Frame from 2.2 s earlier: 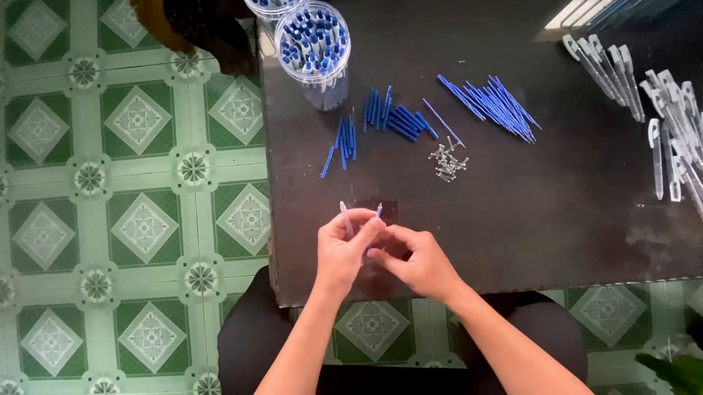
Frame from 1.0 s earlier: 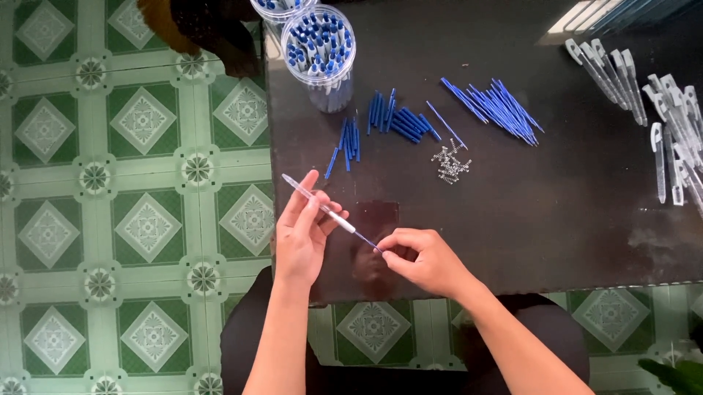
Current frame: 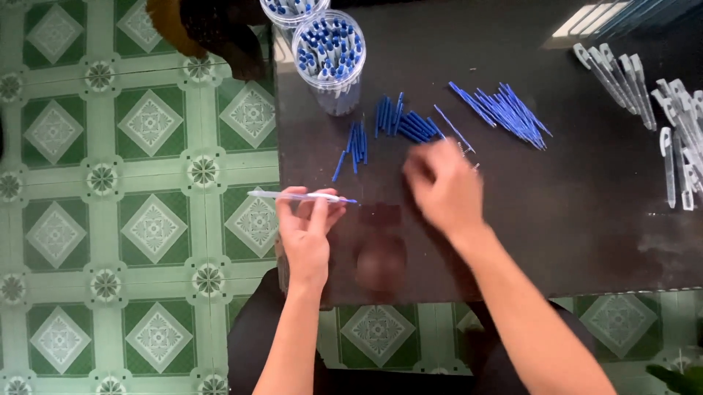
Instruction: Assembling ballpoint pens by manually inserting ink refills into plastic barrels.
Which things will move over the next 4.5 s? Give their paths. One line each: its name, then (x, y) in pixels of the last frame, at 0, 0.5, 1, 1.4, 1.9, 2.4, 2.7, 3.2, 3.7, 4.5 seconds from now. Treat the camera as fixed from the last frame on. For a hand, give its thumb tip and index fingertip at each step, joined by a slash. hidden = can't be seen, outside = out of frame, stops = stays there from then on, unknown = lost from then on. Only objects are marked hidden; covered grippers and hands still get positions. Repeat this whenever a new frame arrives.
clear pen barrel with white clip: (294, 196) (299, 197) (333, 201) (337, 202) (335, 202) (362, 209) (347, 204) (362, 212) stops
thin blue ink refill: (338, 200) (343, 199) (377, 215) (379, 217) (377, 216) hidden hidden hidden hidden hidden
short blue plastic pen tube: (411, 135) (406, 179) (402, 222) (403, 223) (402, 222) (398, 228) stops
left hand: (321, 200)/(305, 189) (322, 200)/(306, 190) (357, 211)/(341, 195) (361, 213)/(348, 196) (361, 212)/(346, 197) (386, 225)/(374, 208) (373, 217)/(361, 200) (390, 227)/(380, 213) stops
right hand: (409, 163)/(412, 158) (407, 189)/(412, 187) (414, 225)/(417, 221) (416, 225)/(420, 222) (410, 225)/(414, 221) (396, 235)/(399, 228) (407, 235)/(399, 223) (407, 233)/(402, 227) (404, 236)/(396, 228) (401, 231)/(395, 230)

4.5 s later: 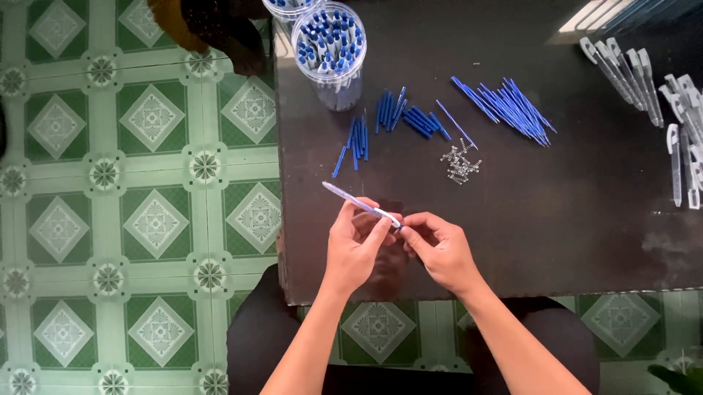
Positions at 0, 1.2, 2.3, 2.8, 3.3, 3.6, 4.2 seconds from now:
clear pen barrel with white clip: (361, 204) (404, 174) hidden hidden hidden hidden hidden
short blue plastic pen tube: (400, 226) (457, 188) hidden hidden hidden hidden hidden
clear pen barrel with white clip: (619, 76) (619, 76) (623, 80) (572, 102) (341, 210) (345, 209) (355, 212)
thin blue ink refill: hidden hidden hidden hidden (474, 96) (466, 90) (495, 63)
left hand: (388, 220)/(381, 207) (380, 214)/(377, 196) (371, 211)/(374, 204) (377, 214)/(383, 204) (340, 199)/(361, 202) (349, 200)/(365, 201) (347, 207)/(370, 191)
right hand: (403, 228)/(397, 226) (436, 187)/(433, 179) (628, 98)/(635, 87) (573, 107)/(570, 111) (480, 117)/(479, 120) (463, 91)/(466, 86) (503, 63)/(499, 62)

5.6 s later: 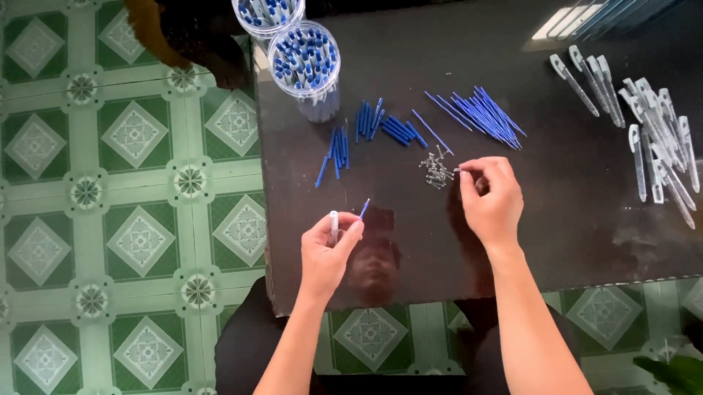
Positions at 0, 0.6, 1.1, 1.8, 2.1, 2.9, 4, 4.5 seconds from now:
clear pen barrel with white clip: (334, 230) (355, 240) (355, 241) (353, 239) (320, 225) (344, 229) (323, 240) (328, 242)
thin blue ink refill: (360, 215) (384, 233) (385, 233) (384, 234) (385, 261) (388, 234) (361, 220) (366, 223)
small metal spring: (456, 170) (400, 220) (399, 223) (392, 229) (385, 227) hidden hidden hidden
short blue plastic pen tube: (416, 134) (416, 134) (416, 134) (416, 134) (416, 134) (416, 134) (417, 134) (414, 210)
left hand: (361, 224)/(361, 220) (382, 244)/(379, 237) (382, 244)/(380, 238) (385, 244)/(379, 237) (312, 211)/(327, 195) (360, 232)/(375, 226) (354, 228)/(357, 228) (358, 230)/(362, 228)
right hand: (468, 175)/(462, 172) (410, 217)/(404, 213) (403, 219)/(397, 216) (385, 234)/(381, 239) (383, 245)/(381, 249) (396, 236)/(391, 238) (422, 142)/(431, 147) (409, 222)/(407, 211)

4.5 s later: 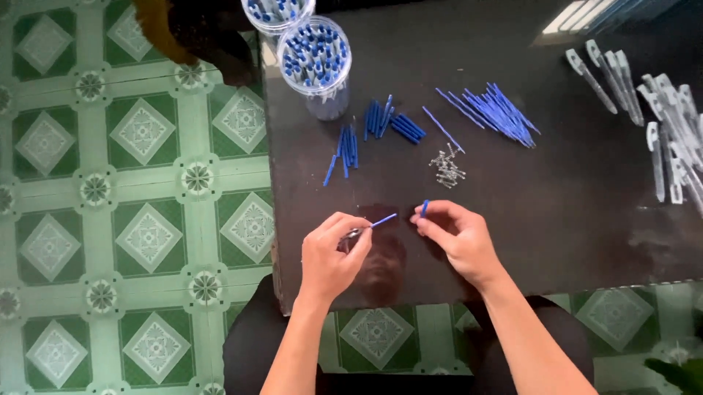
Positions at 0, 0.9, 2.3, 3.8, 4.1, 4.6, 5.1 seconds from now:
clear pen barrel with white clip: (337, 242) (344, 246) (339, 245) (349, 246) (348, 245) (350, 245) (355, 247)
thin blue ink refill: (376, 224) (387, 230) (383, 231) (388, 225) (387, 224) (389, 224) (391, 229)
short blue plastic pen tube: (424, 211) (428, 213) (414, 223) (411, 213) (413, 212) (410, 209) (418, 213)
left hand: (367, 231)/(371, 229) (375, 234)/(379, 233) (375, 239)/(375, 237) (379, 234)/(382, 232) (378, 232)/(381, 231) (380, 233)/(382, 231) (387, 234)/(389, 232)
right hand: (418, 223)/(417, 211) (414, 221)/(415, 214) (414, 226)/(410, 213) (423, 207)/(426, 206) (420, 210)/(424, 208) (412, 214)/(423, 206) (415, 217)/(435, 203)

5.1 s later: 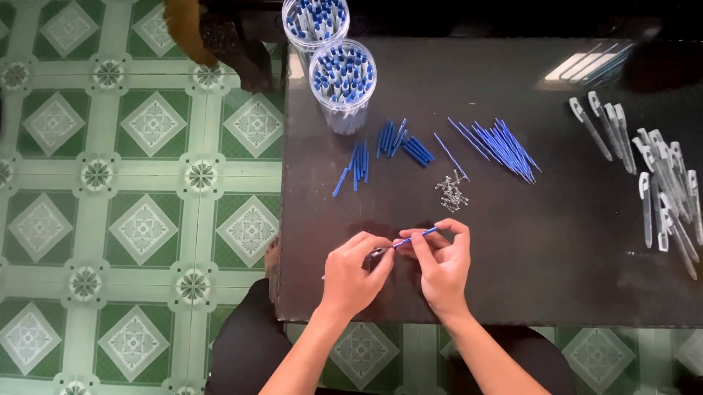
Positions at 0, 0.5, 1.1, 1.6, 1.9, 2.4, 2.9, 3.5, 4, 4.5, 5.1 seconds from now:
clear pen barrel with white clip: (358, 260) (357, 259) (359, 259) (358, 261) (360, 255) (371, 251) (373, 248) (373, 226) (399, 180) (343, 101) hidden
short blue plastic pen tube: (423, 233) (413, 231) (413, 234) (410, 234) (410, 232) (400, 236) (408, 233) (411, 232) hidden hidden hidden
left hand: (390, 250)/(392, 248) (386, 248)/(388, 246) (389, 247)/(390, 247) (388, 249)/(390, 248) (384, 258)/(384, 240) (380, 255)/(390, 245) (379, 248)/(391, 241) (356, 226)/(359, 219) (345, 221)/(345, 205) (336, 219)/(343, 215) (339, 222)/(343, 216)
right hand: (419, 236)/(439, 225) (399, 243)/(427, 223) (407, 238)/(415, 228) (413, 236)/(417, 220) (418, 232)/(430, 220) (405, 237)/(404, 237) (407, 237)/(410, 228) (411, 237)/(414, 232) (439, 208)/(437, 199) (341, 62)/(344, 67) (401, 117)/(391, 101)

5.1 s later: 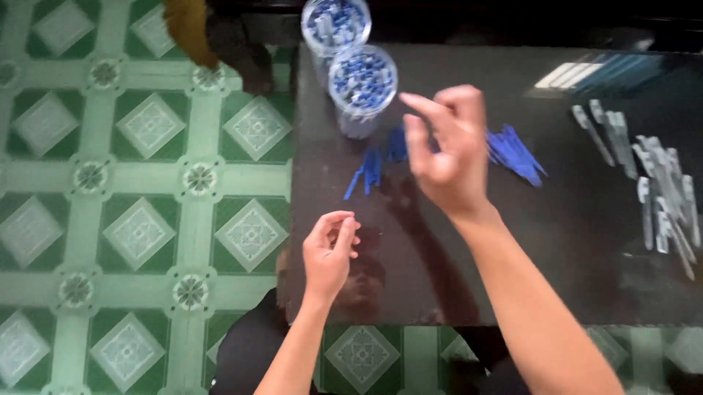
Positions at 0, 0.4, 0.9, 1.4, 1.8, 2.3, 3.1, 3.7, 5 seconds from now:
clear pen barrel with white clip: (593, 135) (589, 131) (569, 138) (377, 231) (363, 232) (355, 223) (336, 230) (347, 233) (370, 252)
thin blue ink refill: (460, 156) (460, 156) (460, 156) (455, 150) (457, 144) (481, 121) (364, 223) (374, 227) (395, 253)
small metal spring: hidden hidden hidden hidden hidden hidden (469, 197) (472, 198) (405, 249)
left hand: (349, 219)/(352, 214) (354, 226)/(358, 224) (379, 232)/(377, 225) (372, 232)/(385, 236) (360, 225)/(371, 230) (353, 220)/(366, 230) (368, 228)/(366, 232) (376, 232)/(374, 233) (396, 258)/(392, 252)
right hand: (416, 114)/(407, 99) (608, 164)/(613, 151) (590, 163)/(590, 162) (451, 161)/(454, 160) (467, 139)/(469, 144) (485, 129)/(486, 130) (472, 203)/(470, 197) (477, 207)/(477, 203) (411, 251)/(403, 246)

